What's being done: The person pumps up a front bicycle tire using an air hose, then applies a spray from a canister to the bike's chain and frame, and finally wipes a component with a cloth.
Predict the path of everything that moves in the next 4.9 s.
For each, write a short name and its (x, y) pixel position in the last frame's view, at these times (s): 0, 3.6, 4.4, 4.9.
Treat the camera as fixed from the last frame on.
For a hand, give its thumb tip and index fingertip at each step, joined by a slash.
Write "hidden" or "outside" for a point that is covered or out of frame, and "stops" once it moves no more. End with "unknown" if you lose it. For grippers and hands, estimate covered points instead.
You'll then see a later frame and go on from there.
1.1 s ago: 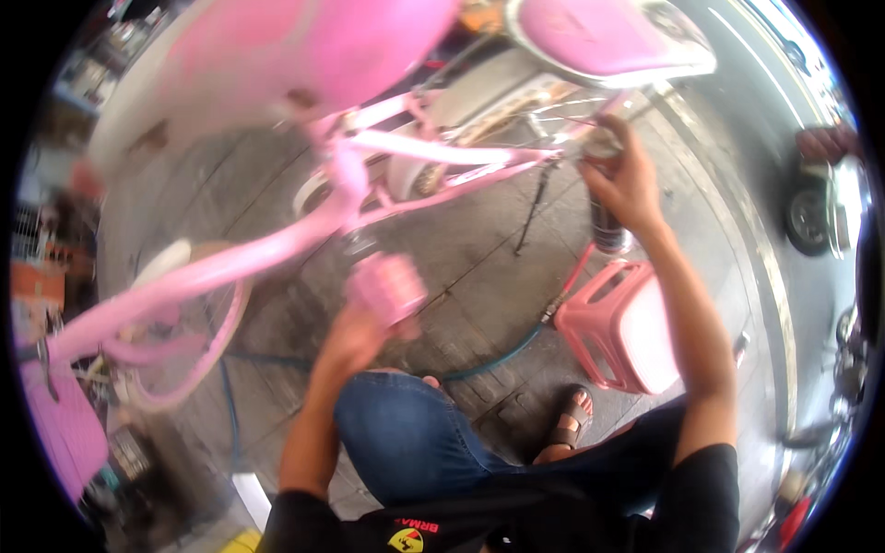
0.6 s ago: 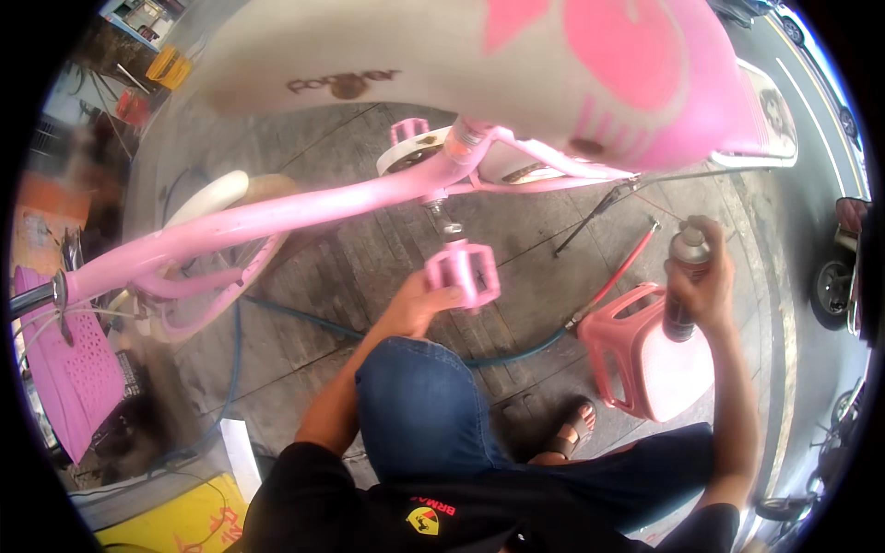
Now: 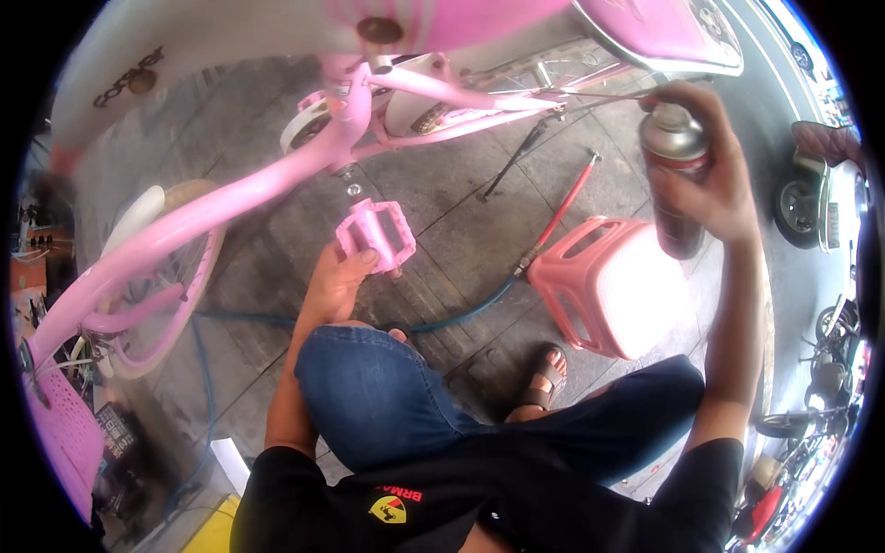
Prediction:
pink bicycle: (339, 138) (313, 109) (321, 105) (311, 103)
red and white spray can: (675, 182) hidden outside (649, 93)
left hand: (376, 254)/(380, 213) (420, 166)/(428, 175) (290, 156)/(270, 134) (299, 129)/(276, 85)

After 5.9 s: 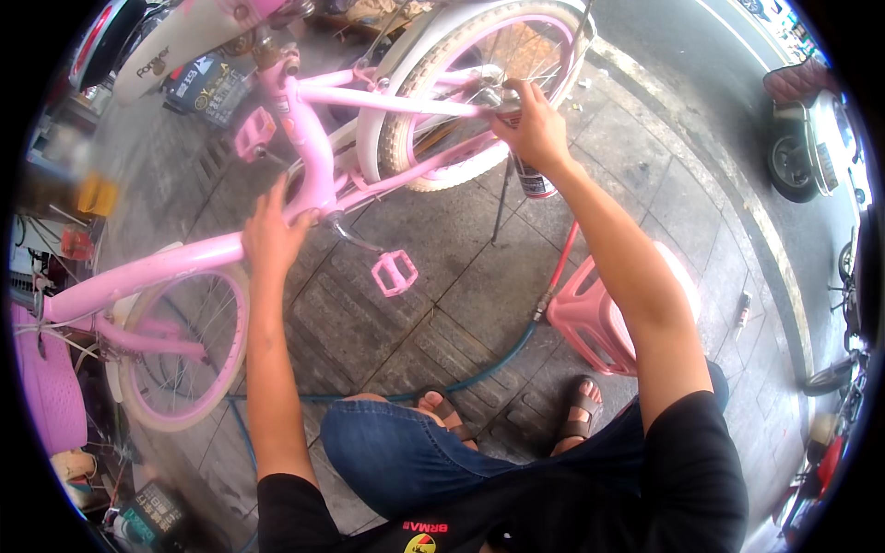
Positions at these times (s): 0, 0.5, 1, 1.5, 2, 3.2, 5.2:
pink bicycle: (317, 189) (316, 190) (310, 194) (310, 195) (319, 195) (277, 231) (285, 224)
red and white spray can: (527, 152) (516, 154) (538, 196) (500, 278) (523, 279) stops
right hand: (497, 119)/(509, 87) (485, 119)/(496, 87) (515, 195)/(520, 150) (439, 270)/(450, 242) (327, 301)/(330, 299) (347, 277)/(341, 256) (534, 242)/(553, 226)

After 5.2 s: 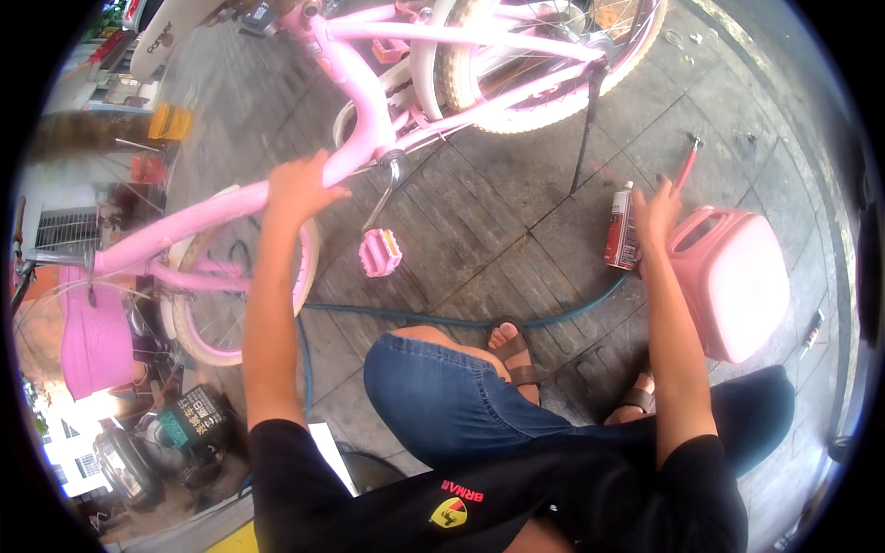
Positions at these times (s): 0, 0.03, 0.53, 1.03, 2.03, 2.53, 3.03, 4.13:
pink bicycle: (372, 134) (369, 134) (371, 124) (367, 117) stops
red and white spray can: (622, 228) (622, 228) (597, 250) (491, 228) (447, 206) (438, 205) (434, 201) (433, 198)
left hand: (342, 183)/(326, 163) (340, 185)/(324, 164) (329, 175)/(325, 155) (329, 171)/(323, 149) stops
right hand: (637, 188)/(658, 176) (636, 196)/(659, 182) (594, 229)/(612, 212) (470, 206)/(493, 145) (433, 204)/(433, 163) (429, 204)/(423, 163) stops

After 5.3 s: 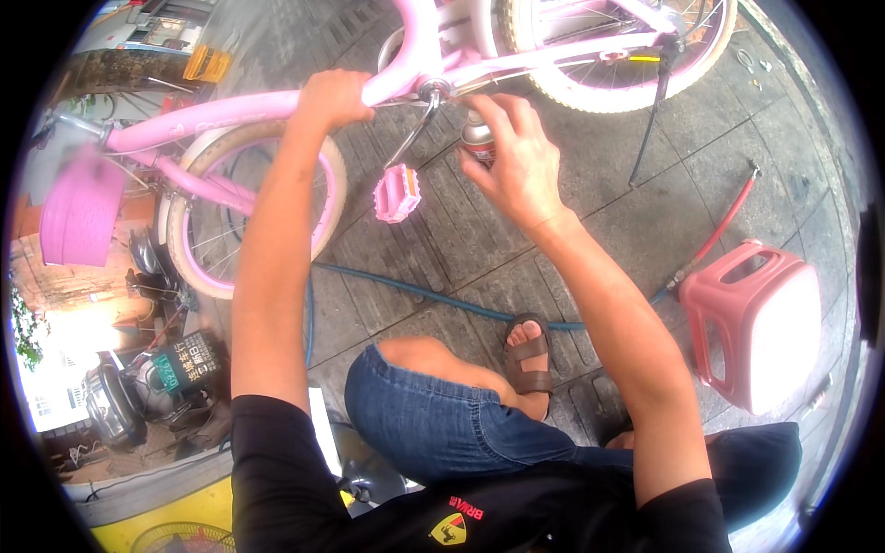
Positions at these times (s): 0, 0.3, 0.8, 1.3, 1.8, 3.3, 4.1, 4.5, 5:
pink bicycle: (419, 62) (419, 60) (421, 64) (415, 69) (407, 80) (413, 73) (414, 82) (411, 87) (403, 101)
red and white spray can: (480, 143) (480, 142) (487, 145) (493, 159) (611, 233) (662, 241) stops
left hand: (366, 113)/(365, 90) (367, 113)/(364, 90) (367, 114)/(366, 92) (369, 113)/(366, 98) (361, 125)/(355, 104) (362, 121)/(352, 107) (361, 125)/(354, 108) (372, 126)/(357, 108) (358, 141)/(348, 118)

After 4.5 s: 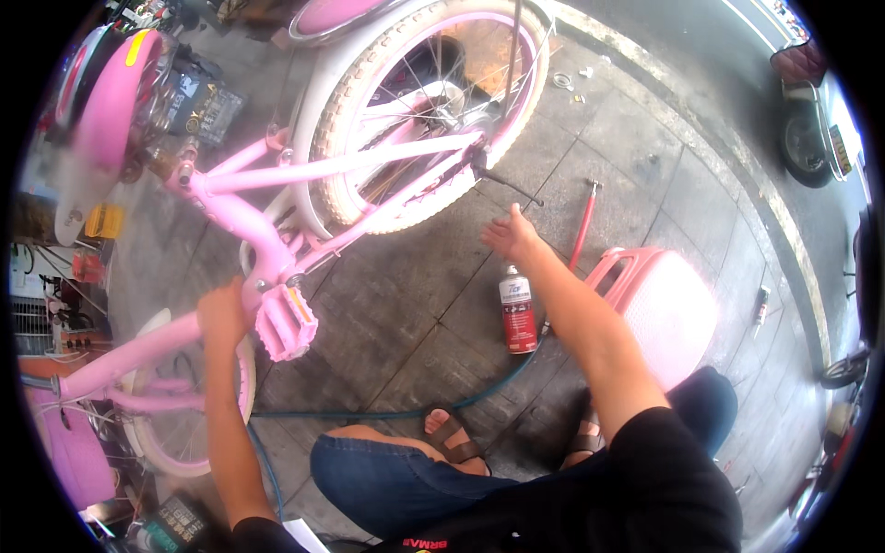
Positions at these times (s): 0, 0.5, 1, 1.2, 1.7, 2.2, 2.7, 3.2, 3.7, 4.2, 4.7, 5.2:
pink bicycle: (272, 260) (270, 279) (271, 270) (267, 275) (273, 257) (287, 255) (282, 260) (276, 258) (269, 249) (265, 245) (263, 253) (272, 248)
left hand: (254, 305)/(237, 292) (248, 321)/(234, 305) (244, 319)/(231, 305) (251, 316)/(234, 302) (251, 309)/(238, 294) (257, 306)/(247, 296) (264, 312)/(248, 294) (258, 308)/(243, 291) (247, 299)/(236, 283) (243, 300)/(230, 283) (245, 304)/(232, 286) (251, 307)/(237, 274)
right hand: (520, 198)/(499, 216) (556, 134)/(528, 141) (560, 83)/(545, 103) (545, 106)/(557, 108) (489, 222)/(500, 223) (485, 234)/(500, 235) (485, 232)/(494, 228) (486, 226)/(487, 220) (496, 220)/(502, 212) (503, 213)/(508, 202) (509, 205)/(508, 196) (516, 209)/(518, 197)

